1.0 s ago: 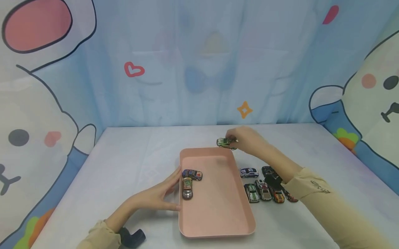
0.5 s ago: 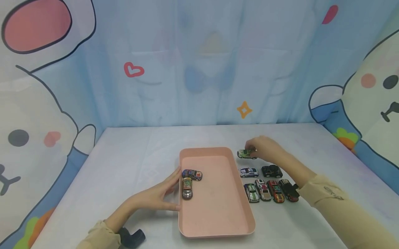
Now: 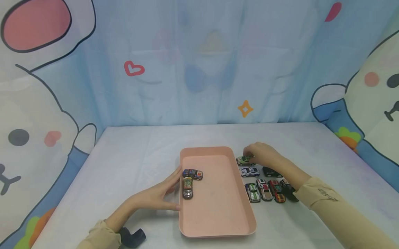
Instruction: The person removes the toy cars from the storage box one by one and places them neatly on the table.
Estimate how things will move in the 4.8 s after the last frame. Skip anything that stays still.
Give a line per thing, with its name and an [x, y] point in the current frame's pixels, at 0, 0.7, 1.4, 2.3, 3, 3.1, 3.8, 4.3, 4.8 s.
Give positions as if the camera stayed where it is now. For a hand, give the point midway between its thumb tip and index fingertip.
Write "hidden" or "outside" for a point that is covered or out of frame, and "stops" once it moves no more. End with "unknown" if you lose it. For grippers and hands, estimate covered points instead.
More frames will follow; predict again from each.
dark blue toy car: [193, 174] [193, 174] [193, 174] [191, 174] [190, 174] [191, 174] [203, 160] [229, 150] [252, 152]
right hand: [257, 160] [255, 158] [223, 152] [207, 174] [203, 170] [205, 170] [218, 160] [243, 151] [265, 152]

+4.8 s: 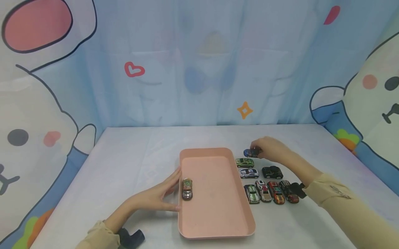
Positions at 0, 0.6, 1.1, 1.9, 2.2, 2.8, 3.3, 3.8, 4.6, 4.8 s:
dark blue toy car: [252, 153] [263, 159] stops
silver and orange toy car: [187, 190] [187, 190] [187, 190] [187, 190] [187, 190] [187, 190] [188, 190] [188, 192] [192, 185] [198, 176]
right hand: [264, 153] [274, 158] [274, 159] [251, 147] [226, 153] [204, 170] [201, 183] [200, 185] [212, 182] [218, 174]

